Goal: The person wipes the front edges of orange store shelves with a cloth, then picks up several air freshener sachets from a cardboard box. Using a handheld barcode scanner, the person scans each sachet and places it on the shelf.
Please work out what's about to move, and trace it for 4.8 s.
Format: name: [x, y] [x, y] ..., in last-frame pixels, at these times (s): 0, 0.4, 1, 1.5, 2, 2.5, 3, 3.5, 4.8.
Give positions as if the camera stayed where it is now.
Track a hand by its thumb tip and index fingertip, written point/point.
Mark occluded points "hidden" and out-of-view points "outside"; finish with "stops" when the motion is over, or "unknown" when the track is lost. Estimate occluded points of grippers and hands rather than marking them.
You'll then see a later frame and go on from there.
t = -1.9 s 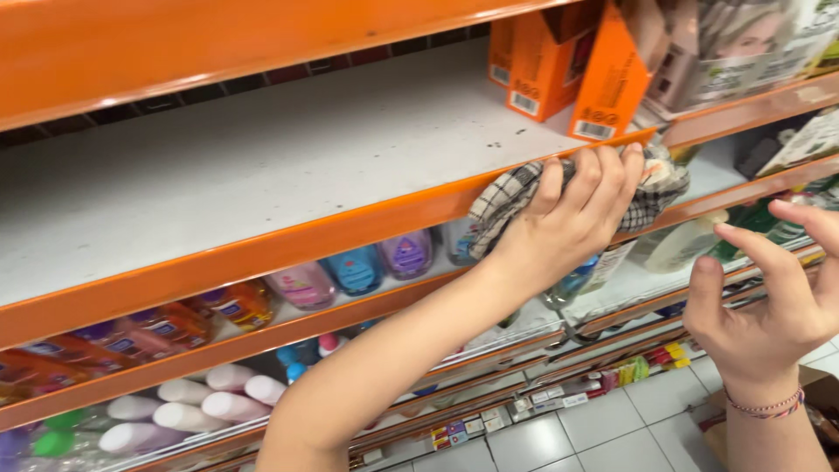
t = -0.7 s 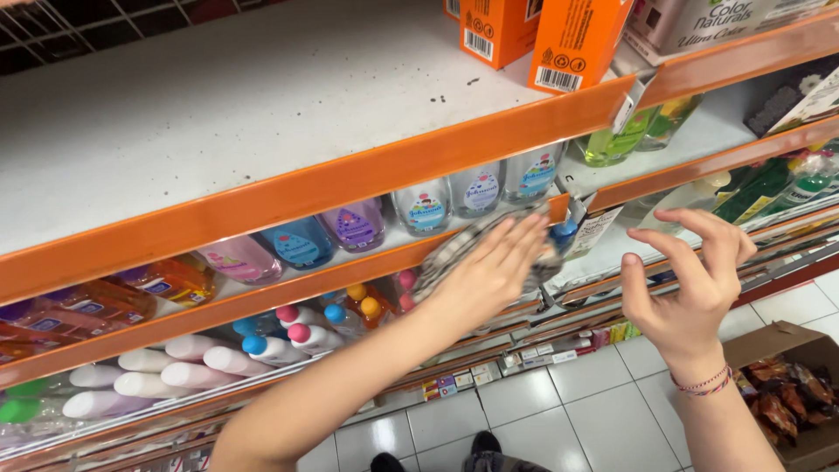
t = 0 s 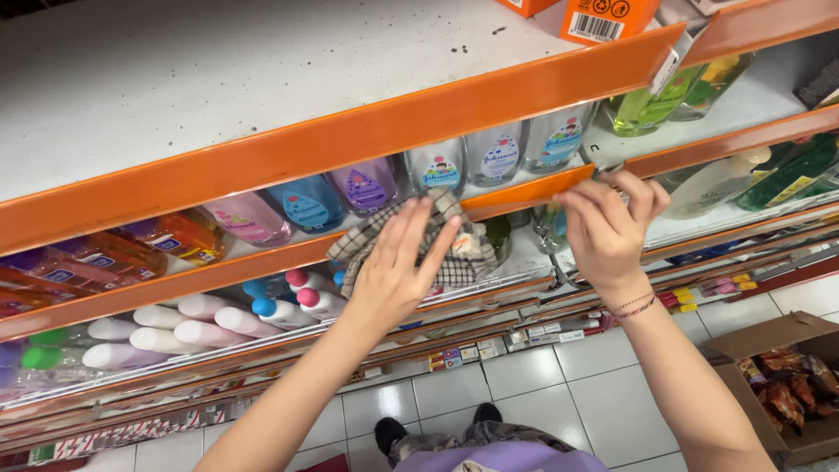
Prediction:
checkered cloth: [417, 246] [461, 249] [546, 230] [435, 249] [330, 271] [188, 302] [54, 331] outside outside
left hand: [428, 253]/[454, 216] [476, 247]/[487, 211] [557, 225]/[580, 183] [451, 246]/[460, 205] [347, 268]/[346, 228] [212, 296]/[205, 260] [84, 324]/[74, 290] outside outside
right hand: [568, 200]/[562, 194] [570, 209]/[567, 209] [639, 232]/[642, 215] [532, 224]/[532, 217] [431, 248]/[405, 234] [313, 274]/[296, 268] [196, 305]/[169, 299] [59, 347]/[22, 335] [27, 354]/outside

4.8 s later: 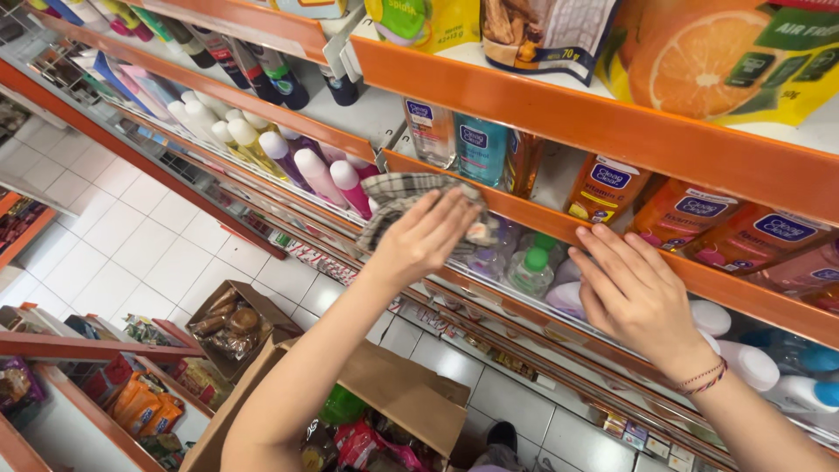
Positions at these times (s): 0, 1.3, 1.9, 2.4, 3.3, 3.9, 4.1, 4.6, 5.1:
checkered cloth: [422, 214] [492, 246] [479, 239] [630, 301] [701, 307] outside outside outside outside
left hand: [452, 227]/[474, 200] [489, 277]/[519, 224] [468, 269]/[493, 207] [650, 327]/[687, 286] [707, 327]/[767, 294] outside outside outside outside
right hand: [588, 275]/[579, 250] [590, 274]/[580, 250] [628, 289]/[620, 276] [771, 350]/[773, 339] outside outside outside outside outside

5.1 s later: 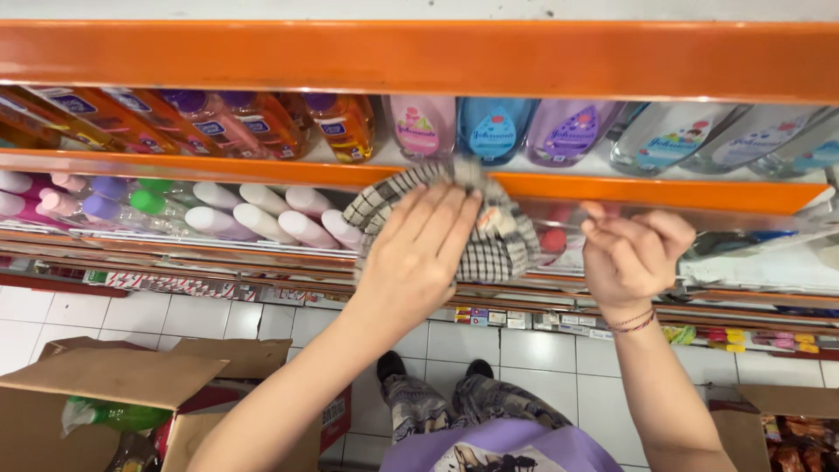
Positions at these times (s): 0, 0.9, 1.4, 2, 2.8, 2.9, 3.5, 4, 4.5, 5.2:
checkered cloth: [443, 226] [360, 223] [542, 239] [264, 202] [486, 236] [524, 236] [726, 230] [640, 329] [308, 367] [167, 410]
pink air freshener sachet: hidden hidden hidden hidden hidden hidden hidden hidden outside [176, 401]
left hand: [445, 249]/[473, 192] [354, 258]/[382, 192] [532, 276]/[563, 210] [285, 237]/[271, 179] [508, 255]/[516, 215] [552, 254]/[560, 216] [775, 254]/[784, 223] [625, 400]/[624, 272] [151, 459]/[148, 427] [167, 400]/[176, 388]
right hand: [585, 212]/[587, 232] [571, 213]/[578, 237] [584, 217]/[603, 228] [588, 205]/[592, 213] [661, 233]/[677, 221] [687, 242]/[702, 233] [786, 295]/[816, 284] [641, 379]/[624, 293] [291, 392]/[288, 335] [145, 417]/[144, 418]

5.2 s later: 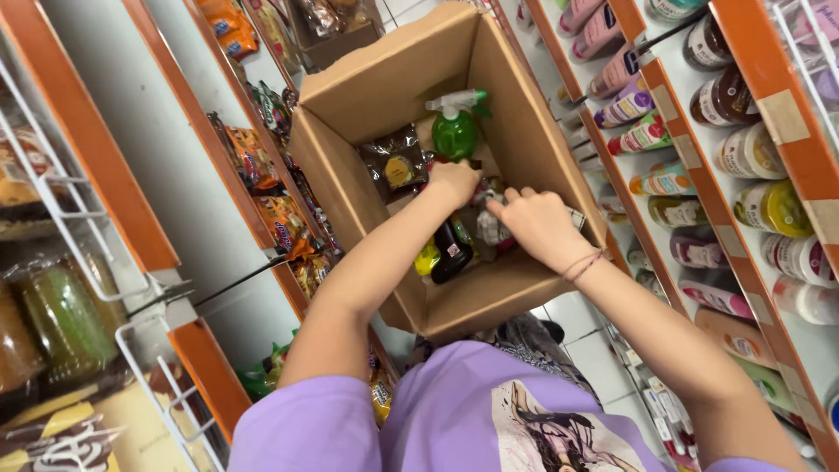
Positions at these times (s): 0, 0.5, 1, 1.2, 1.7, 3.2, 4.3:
checkered cloth: [505, 216] [518, 247] [485, 237] [485, 237] [485, 237] [485, 237] hidden
pink air freshener sachet: [482, 197] [495, 214] [478, 172] [523, 167] [599, 224] outside outside
black barcode scanner: [450, 249] [450, 249] [450, 249] [450, 249] [450, 249] [701, 355] outside
left hand: [471, 183]/[478, 179] [485, 196]/[489, 194] [484, 150]/[470, 153] [515, 167]/[506, 167] [495, 181]/[480, 204] [647, 403]/[674, 346] outside
right hand: [513, 215]/[503, 209] [515, 274]/[504, 245] [475, 231]/[505, 154] [495, 224]/[549, 133] [639, 219]/[596, 207] [792, 415]/outside outside

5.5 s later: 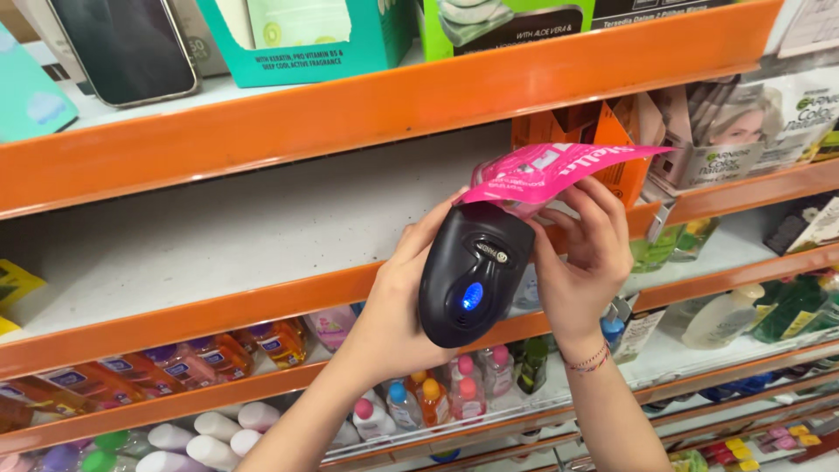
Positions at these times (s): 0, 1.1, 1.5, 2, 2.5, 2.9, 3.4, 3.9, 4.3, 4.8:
pink air freshener sachet: [551, 170] [500, 162] [490, 166] [477, 164] [473, 172] [484, 182] [503, 169] [496, 172] stops
black barcode scanner: [472, 273] [436, 254] [420, 260] [434, 251] [401, 260] [393, 254] [444, 243] [450, 283] [453, 289] [430, 324]
orange display carton: [627, 142] [627, 142] [627, 142] [627, 142] [627, 142] [627, 142] [627, 142] [635, 157] [614, 156] [624, 148]
left hand: [480, 326]/[480, 227] [442, 320]/[445, 222] [421, 331]/[433, 277] [434, 308]/[435, 212] [407, 322]/[410, 272] [408, 318]/[407, 264] [444, 308]/[446, 207] [454, 335]/[463, 262] [449, 340]/[466, 259] [453, 367]/[455, 312]
right hand: [531, 218]/[565, 179] [537, 206]/[543, 186] [531, 206]/[530, 196] [506, 211]/[517, 191] [527, 193]/[551, 150] [542, 175]/[546, 173] [558, 168]/[564, 159] [663, 180]/[664, 156] [620, 164]/[627, 167] [621, 196]/[629, 188]

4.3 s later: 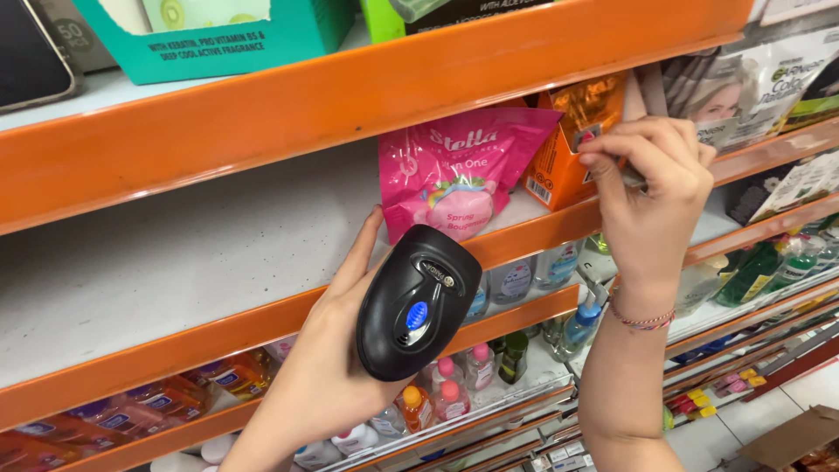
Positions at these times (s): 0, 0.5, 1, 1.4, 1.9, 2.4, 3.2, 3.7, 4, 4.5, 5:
red air freshener sachet: hidden hidden outside outside outside outside outside outside outside outside [379, 433]
black barcode scanner: [417, 302] [393, 346] outside outside outside outside outside outside outside outside outside
left hand: [416, 359]/[430, 267] [422, 391]/[421, 331] outside outside outside outside outside outside outside outside outside
right hand: [586, 153]/[593, 157] [588, 188]/[597, 180] outside outside outside outside outside outside outside outside outside/[393, 428]

